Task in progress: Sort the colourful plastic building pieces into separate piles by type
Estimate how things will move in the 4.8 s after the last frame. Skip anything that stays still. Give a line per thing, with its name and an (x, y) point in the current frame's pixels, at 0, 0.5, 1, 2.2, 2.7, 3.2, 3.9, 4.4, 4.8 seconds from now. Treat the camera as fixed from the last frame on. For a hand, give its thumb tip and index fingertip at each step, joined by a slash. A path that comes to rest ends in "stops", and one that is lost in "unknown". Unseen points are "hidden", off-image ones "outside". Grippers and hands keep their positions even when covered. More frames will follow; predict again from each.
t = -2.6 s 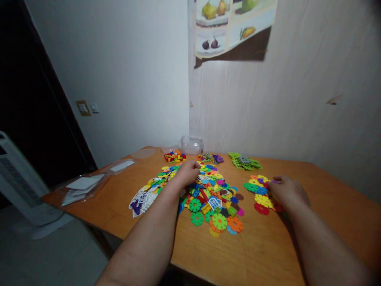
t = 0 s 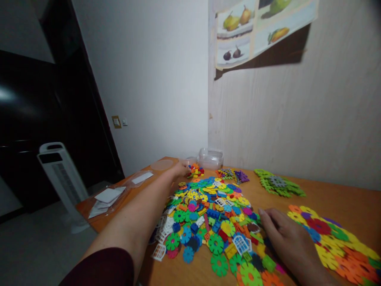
right hand: (260, 214)/(262, 226) (260, 216)/(264, 228) (261, 215)/(263, 226) (250, 218)/(257, 232) (252, 218)/(256, 230) (254, 218)/(258, 231) (254, 218)/(259, 231) stops

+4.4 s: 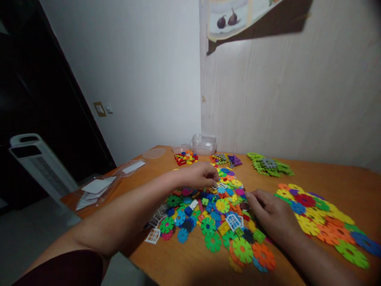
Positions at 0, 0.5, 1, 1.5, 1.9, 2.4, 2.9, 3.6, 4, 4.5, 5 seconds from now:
lime green building brick: (260, 236) (260, 236) (260, 236) (260, 236) (260, 236) (260, 236) (260, 236) (259, 235) (249, 215) hidden hidden
left hand: (212, 184)/(215, 185) (231, 226)/(236, 221) (229, 216)/(231, 214) (224, 235)/(223, 237) (196, 158)/(194, 161) unknown
right hand: (247, 195)/(248, 208) (246, 195)/(251, 207) (246, 194)/(249, 206) (246, 195)/(250, 208) (246, 196)/(251, 209) (247, 197)/(251, 209) (247, 195)/(252, 209) (254, 189)/(262, 207) (253, 190)/(260, 207) stops

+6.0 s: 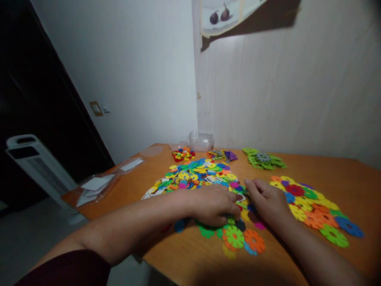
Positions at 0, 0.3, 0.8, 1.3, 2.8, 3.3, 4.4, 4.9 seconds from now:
lime green flower disc: hidden hidden hidden hidden (217, 197) (217, 197) (221, 196) (225, 196)
left hand: (227, 221)/(237, 225) (224, 194)/(223, 192) (181, 143)/(180, 146) (184, 144)/(181, 144) (218, 165)/(220, 166) (219, 168)/(221, 169) (216, 206)/(216, 197) (219, 194)/(223, 191)
right hand: (246, 182)/(255, 198) (246, 183)/(254, 199) (245, 184)/(253, 199) (246, 184)/(254, 199) (241, 199)/(248, 206) (254, 189)/(252, 192) (227, 205)/(226, 194) (228, 198)/(225, 192)

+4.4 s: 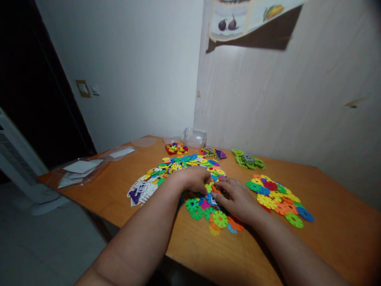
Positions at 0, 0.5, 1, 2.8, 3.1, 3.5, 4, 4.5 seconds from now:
lime green flower disc: (210, 188) (213, 187) (245, 173) hidden hidden hidden hidden hidden
purple flower disc: hidden hidden (206, 188) (224, 184) (248, 176) (272, 184) hidden hidden
left hand: (205, 195)/(205, 188) (209, 185)/(213, 182) (203, 178)/(206, 178) (224, 178)/(224, 178) (216, 178)/(218, 175) (205, 195)/(206, 186) (204, 194)/(204, 188) (210, 174)/(207, 178)
right hand: (214, 195)/(214, 186) (216, 188)/(213, 184) (249, 172)/(247, 174) (229, 179)/(225, 176) (247, 173)/(246, 174) (269, 180)/(272, 182) (264, 175)/(266, 175) (241, 174)/(240, 174)

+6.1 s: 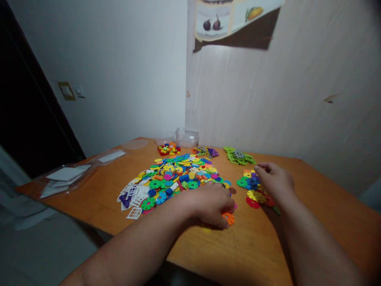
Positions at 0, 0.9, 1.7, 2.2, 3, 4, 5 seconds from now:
large lime green flower disc: (212, 216) (212, 216) (212, 216) (214, 214) (257, 171) hidden hidden
orange flower disc: (207, 220) (207, 220) (207, 220) (207, 220) (207, 220) (208, 215) (246, 173)
left hand: (226, 227)/(227, 218) (221, 178)/(221, 179) (213, 210)/(215, 203) (211, 218)/(212, 209) (214, 191)/(212, 192) (203, 177)/(202, 180) (202, 191)/(203, 193)

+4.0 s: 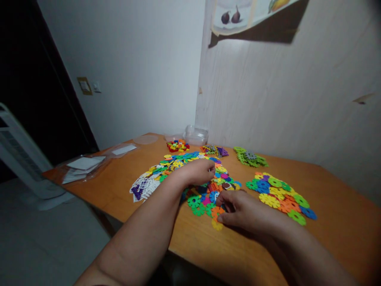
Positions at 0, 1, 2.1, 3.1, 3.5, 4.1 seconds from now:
orange flower disc: (218, 214) (259, 175) hidden (277, 181) hidden hidden
blue flower disc: hidden hidden hidden (219, 190) (265, 183) hidden
left hand: (213, 176)/(212, 178) (212, 189)/(213, 191) (218, 194)/(217, 190) (202, 176)/(204, 174) (201, 174)/(204, 174) (206, 172)/(208, 172)
right hand: (222, 220)/(221, 212) (260, 173)/(263, 174) (254, 173)/(253, 176) (221, 186)/(227, 192) (268, 178)/(275, 187) (250, 178)/(253, 185)

